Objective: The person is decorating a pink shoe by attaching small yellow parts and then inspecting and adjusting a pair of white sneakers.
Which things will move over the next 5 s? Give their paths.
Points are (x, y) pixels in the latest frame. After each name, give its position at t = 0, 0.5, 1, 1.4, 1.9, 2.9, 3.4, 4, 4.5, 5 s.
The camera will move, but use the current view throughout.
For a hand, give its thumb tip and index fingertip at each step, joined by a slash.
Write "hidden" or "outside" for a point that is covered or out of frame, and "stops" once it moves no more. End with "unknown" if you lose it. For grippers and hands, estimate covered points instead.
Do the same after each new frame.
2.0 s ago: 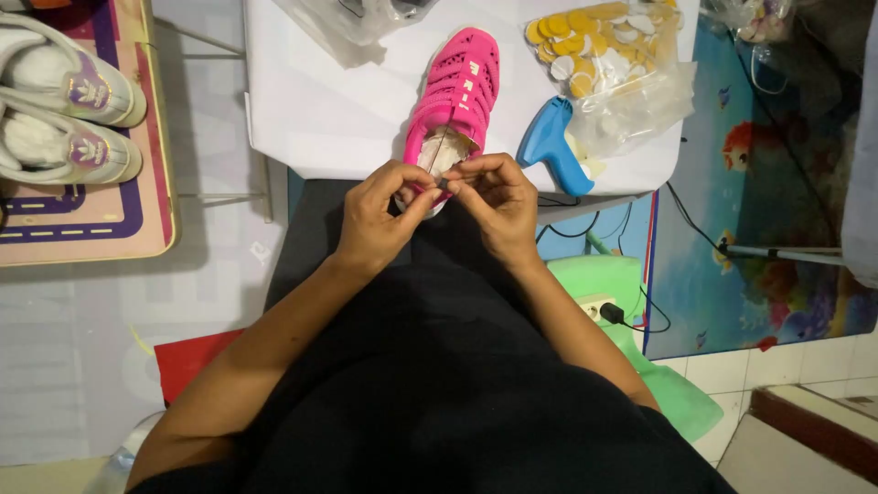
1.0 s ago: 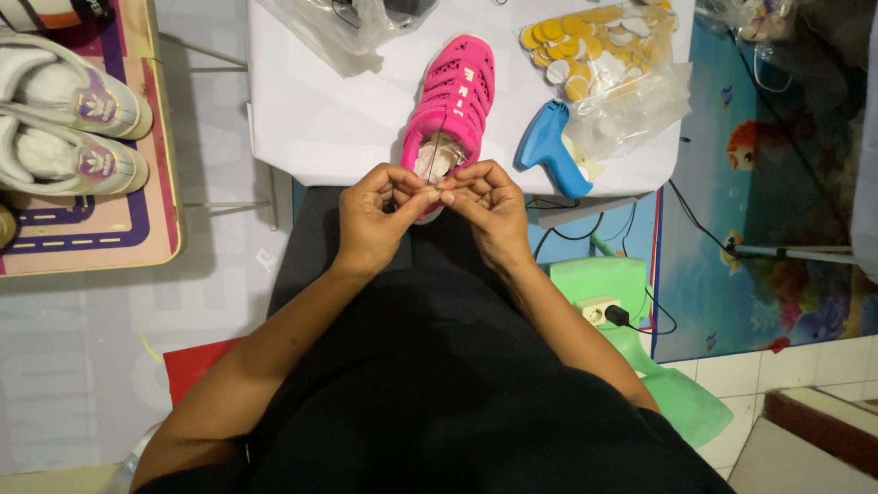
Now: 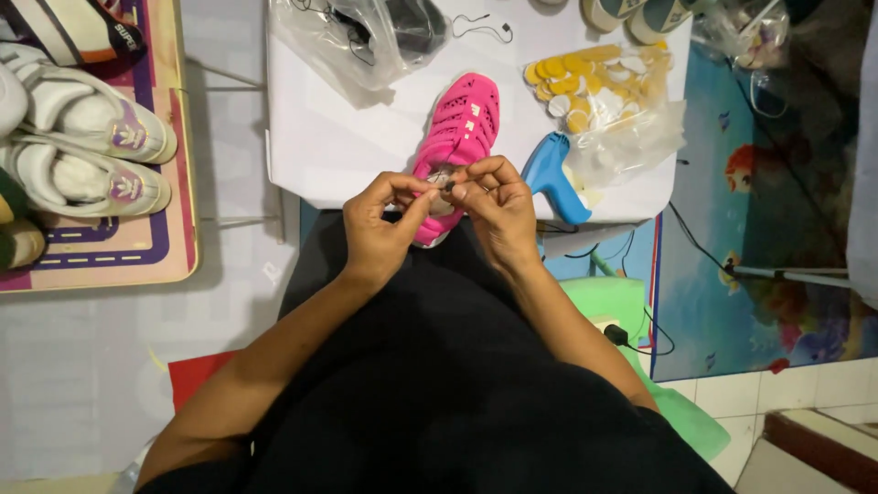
round yellow tag: hidden hidden (465, 168) (466, 169) (470, 169) (464, 178) (463, 178) (464, 178) (465, 179) (474, 184)
left hand: (435, 195)/(430, 189) (436, 198)/(431, 196) (432, 200)/(430, 202) (433, 200)/(431, 205) (438, 202)/(436, 206) (437, 210)/(437, 200) (435, 208)/(437, 203) (428, 209)/(428, 204) (417, 206)/(419, 198) (381, 194)/(390, 187)
right hand: (458, 188)/(473, 169) (457, 190)/(475, 170) (453, 195)/(470, 179) (455, 197)/(472, 181) (450, 198)/(466, 186) (450, 206)/(451, 198) (451, 205)/(451, 200) (452, 204)/(453, 199) (454, 203)/(455, 198) (461, 209)/(465, 205)

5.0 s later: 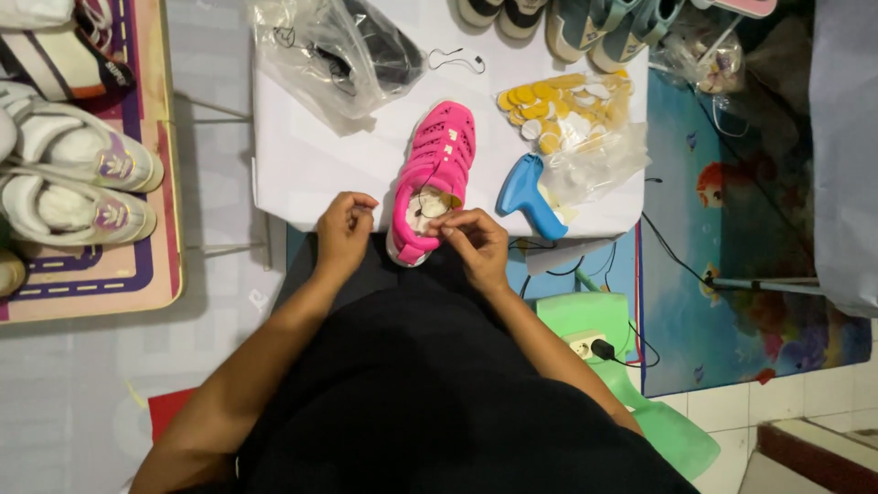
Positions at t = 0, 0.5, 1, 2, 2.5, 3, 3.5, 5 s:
pink shoe with paper stuffing: (432, 181) (432, 181) (426, 185) (416, 192) (417, 181) (428, 181) (431, 178) outside
round yellow tag: (453, 203) (454, 207) (448, 204) (440, 169) (446, 163) (447, 166) (450, 162) outside
left hand: (365, 216)/(373, 209) (361, 209)/(368, 202) (423, 225)/(416, 208) (411, 231)/(407, 229) (409, 229)/(402, 206) (410, 230)/(400, 185) (431, 259)/(408, 188) (414, 36)/outside
right hand: (441, 227)/(445, 223) (454, 214)/(461, 200) (460, 200)/(459, 198) (440, 157)/(438, 140) (477, 165)/(483, 152) (404, 255)/(429, 227) (402, 253)/(435, 232) outside

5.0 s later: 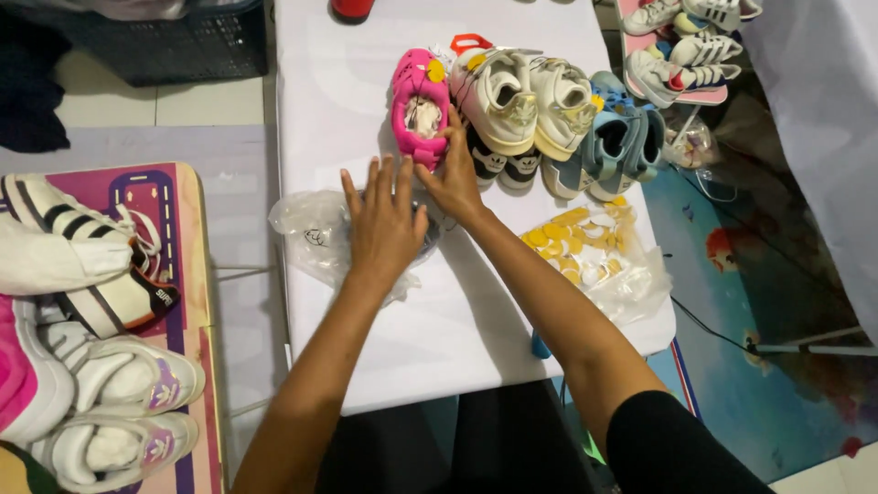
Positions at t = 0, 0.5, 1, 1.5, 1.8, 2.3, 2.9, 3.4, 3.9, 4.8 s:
pink shoe with paper stuffing: (420, 108) (416, 133) stops
pink shoe without stuffing: (25, 370) (25, 370) (25, 370) (25, 370) (6, 363) (156, 373) (458, 318) (461, 326) (465, 331) (477, 333)
round yellow tag: (435, 70) (442, 99) hidden hidden hidden hidden hidden hidden hidden hidden
white wad of stuffing paper: (62, 258) (62, 258) (62, 258) (62, 258) (62, 258) (62, 258) (62, 258) (55, 251) (40, 322) (40, 322)
left hand: (420, 207)/(408, 157) (446, 333)/(447, 301) (432, 349)/(427, 328) (113, 346)/outside (76, 376)/(23, 375) (234, 449)/(208, 463) (325, 259)/(317, 236) (40, 282)/(29, 235) (268, 306)/(243, 261) (462, 356)/(465, 314)
right hand: (415, 162)/(438, 137) (419, 254)/(454, 211) (437, 333)/(445, 296) (449, 346)/(451, 310) (452, 360)/(448, 325) (419, 433)/(424, 372) (468, 346)/(490, 302) (473, 350)/(489, 309) (480, 347)/(488, 307) (499, 342)/(493, 314)

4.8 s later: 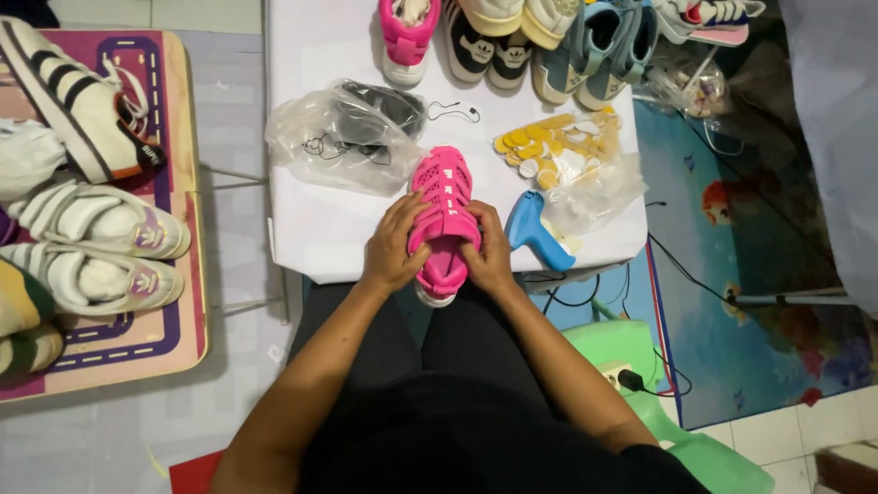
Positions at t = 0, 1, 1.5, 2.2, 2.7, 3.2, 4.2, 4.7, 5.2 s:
black tag string: (453, 111) (453, 111) (453, 111) (453, 111) (453, 111) (471, 161) hidden hidden hidden
left hand: (426, 247)/(432, 204) (414, 243)/(418, 208) (414, 243)/(418, 206) (434, 246)/(427, 205) (429, 243)/(427, 214) (424, 242)/(422, 218) (460, 303)/(474, 291) (454, 301)/(458, 288) (455, 299)/(458, 287)
right hand: (464, 240)/(461, 211) (440, 245)/(445, 214) (437, 241)/(450, 211) (468, 213)/(468, 200) (465, 136)/(473, 99) (486, 179)/(475, 178) (455, 290)/(450, 284) stops

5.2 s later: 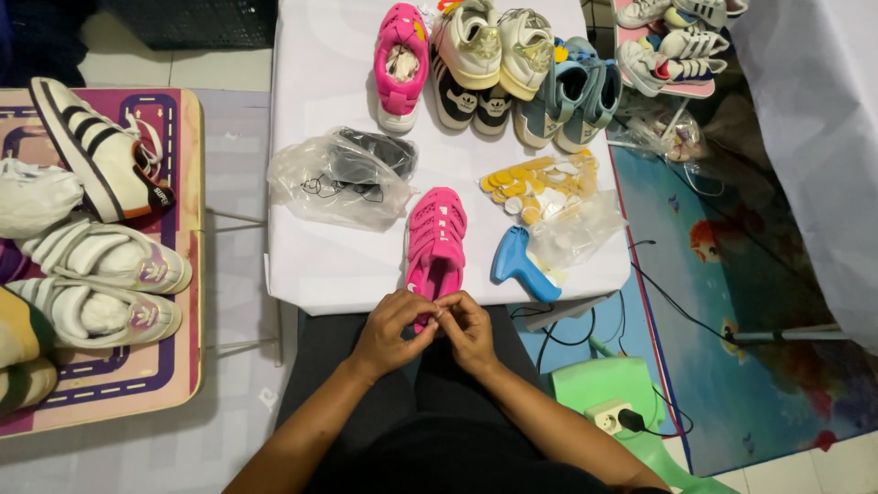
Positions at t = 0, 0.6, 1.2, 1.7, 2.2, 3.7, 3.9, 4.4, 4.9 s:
black tag string: hidden (431, 303) (431, 299) (431, 297) (408, 294) (389, 284) (389, 285) (399, 289) (377, 269)
left hand: (439, 321)/(441, 309) (432, 314)/(429, 312) (429, 309)/(436, 295) (422, 303)/(435, 297) (374, 283)/(383, 274) (350, 275)/(354, 265) (350, 275)/(354, 265) (381, 281)/(387, 274) (350, 270)/(351, 259)
right hand: (437, 312)/(432, 305) (434, 304)/(432, 299) (432, 303)/(428, 297) (441, 299)/(438, 294) (434, 303)/(437, 294) (445, 293)/(457, 279) (447, 289)/(457, 279) (456, 284)/(460, 278) (452, 265)/(452, 249)

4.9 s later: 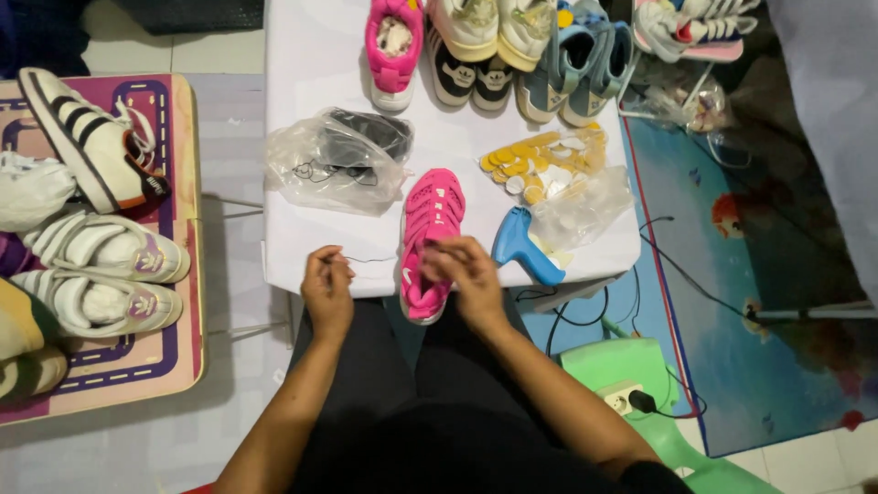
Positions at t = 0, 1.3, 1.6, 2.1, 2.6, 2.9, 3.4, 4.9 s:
round yellow tag: hidden (606, 234) (605, 247) (453, 324) (430, 279) hidden hidden (431, 288)
black tag string: (368, 259) (339, 215) (339, 215) (354, 226) (405, 283) hidden hidden (413, 294)
left hand: (339, 261)/(340, 249) (384, 252)/(375, 237) (377, 250)/(363, 235) (368, 267)/(372, 245) (405, 285)/(410, 272) (389, 284)/(399, 275) (416, 306)/(415, 280) (405, 297)/(407, 293)
right hand: (439, 255)/(440, 238) (607, 238)/(601, 236) (602, 250)/(603, 245) (450, 330)/(453, 321) (426, 281)/(429, 271) (410, 296)/(413, 291) (400, 324)/(410, 319) (424, 296)/(424, 287)

